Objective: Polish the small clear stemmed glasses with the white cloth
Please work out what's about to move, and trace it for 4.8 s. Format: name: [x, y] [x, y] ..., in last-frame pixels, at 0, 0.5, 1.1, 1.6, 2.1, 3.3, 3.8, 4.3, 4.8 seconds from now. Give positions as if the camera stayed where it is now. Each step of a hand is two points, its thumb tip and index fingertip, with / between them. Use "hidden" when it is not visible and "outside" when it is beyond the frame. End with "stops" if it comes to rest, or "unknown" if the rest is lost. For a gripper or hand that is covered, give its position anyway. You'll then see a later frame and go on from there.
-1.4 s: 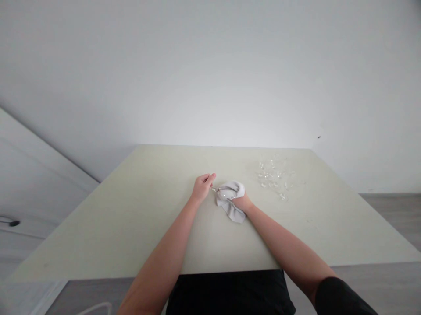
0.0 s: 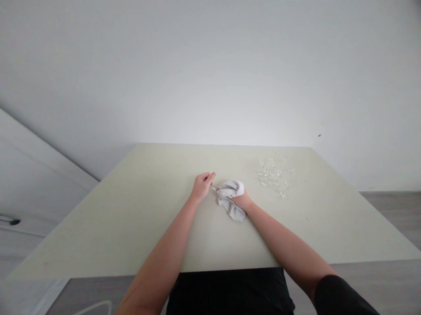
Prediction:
right hand: [222, 194]/[223, 192] [223, 194]/[222, 191] [223, 194]/[222, 192] [223, 193]/[221, 191] [223, 193]/[218, 192] [226, 188]/[220, 188] [223, 197]/[219, 190] [222, 204]/[217, 193] [223, 196]/[218, 191]

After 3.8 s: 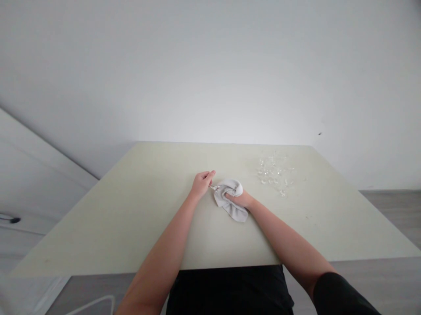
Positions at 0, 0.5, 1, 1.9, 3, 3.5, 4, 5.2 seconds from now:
white cloth: [230, 199] [230, 200] [231, 201] [232, 201] [229, 197] [232, 182] [223, 183] [225, 198]
small clear stemmed glass: [219, 190] [219, 191] [220, 191] [218, 188] [221, 179] [207, 175] [208, 174] [220, 178]
left hand: [215, 172]/[210, 183] [215, 171]/[210, 184] [215, 171]/[211, 184] [207, 166]/[205, 181] [226, 179]/[223, 172] [204, 166]/[206, 163] [212, 167]/[209, 163] [217, 181]/[222, 167]
right hand: [223, 196]/[219, 189] [222, 202]/[217, 192] [222, 194]/[218, 190] [224, 200]/[220, 191] [218, 191]/[219, 193] [229, 177]/[229, 176] [243, 180]/[216, 184] [225, 190]/[219, 191]

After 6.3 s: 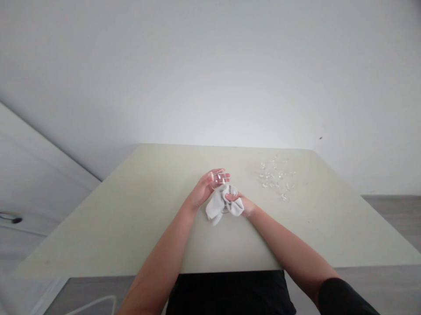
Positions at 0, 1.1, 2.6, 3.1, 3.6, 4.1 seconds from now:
white cloth: hidden [225, 201] [224, 196] [226, 185] [226, 192] [230, 197]
small clear stemmed glass: [222, 182] [220, 181] [217, 178] [209, 172] [216, 171] [204, 168]
left hand: [213, 179]/[223, 171] [216, 182]/[219, 172] [215, 175]/[219, 168] [213, 172]/[207, 161] [224, 180]/[214, 162] [216, 173]/[201, 160]

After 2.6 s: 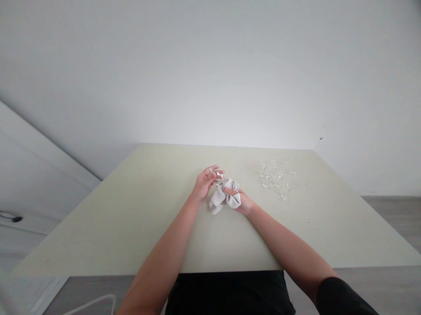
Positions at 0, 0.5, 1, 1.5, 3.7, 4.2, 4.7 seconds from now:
white cloth: [224, 196] [226, 185] [226, 192] [230, 197] [235, 246] hidden hidden
small clear stemmed glass: [217, 178] [209, 172] [216, 171] [204, 167] [275, 188] stops
left hand: [216, 174]/[219, 168] [213, 172]/[207, 161] [224, 180]/[214, 162] [216, 173]/[201, 160] [263, 206]/[271, 205] stops
right hand: [226, 189]/[222, 188] [228, 182]/[226, 181] [223, 186]/[222, 181] [223, 192]/[221, 192] [216, 186]/[217, 182] unknown

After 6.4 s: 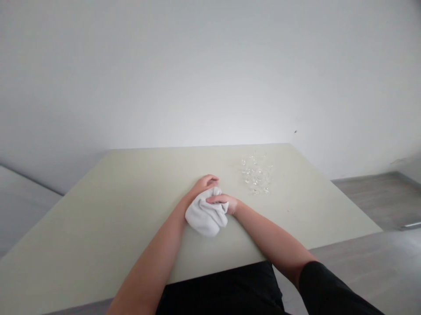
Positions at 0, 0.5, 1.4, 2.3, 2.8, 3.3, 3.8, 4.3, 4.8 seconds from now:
white cloth: [206, 213] [209, 189] [207, 184] [206, 187] [207, 191] [202, 185] [203, 196] [215, 191] [222, 176]
left hand: [219, 183]/[219, 182] [207, 183]/[206, 183] [213, 192]/[212, 179] [208, 185]/[205, 170] [200, 179]/[201, 176] [192, 174]/[192, 175] [213, 190]/[216, 186] [221, 192]/[225, 180] [199, 172]/[200, 176]
right hand: [205, 199]/[204, 199] [209, 181]/[205, 182] [208, 185]/[203, 180] [206, 187]/[203, 178] [211, 183]/[207, 183] [217, 177]/[213, 179] [203, 190]/[202, 193] unknown

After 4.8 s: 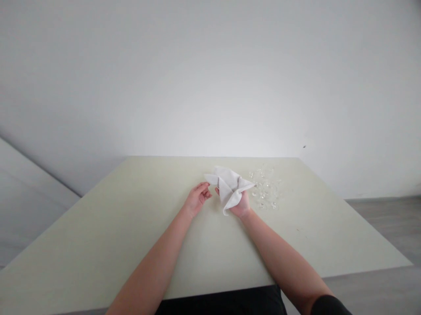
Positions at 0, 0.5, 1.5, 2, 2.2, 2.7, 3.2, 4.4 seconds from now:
white cloth: [230, 187] [224, 190] [225, 192] [225, 193] [223, 197] [218, 205] [219, 204] hidden
left hand: [208, 182]/[208, 186] [207, 183]/[210, 183] [213, 192]/[212, 185] [206, 189]/[203, 187] [206, 187]/[203, 188] [215, 201]/[212, 201] [215, 199]/[213, 201] [250, 172]/[252, 172]
right hand: [239, 179]/[226, 182] [234, 181]/[219, 183] [236, 180]/[223, 181] [237, 182]/[225, 184] [231, 185]/[219, 191] [216, 189]/[211, 194] [215, 190]/[211, 193] unknown

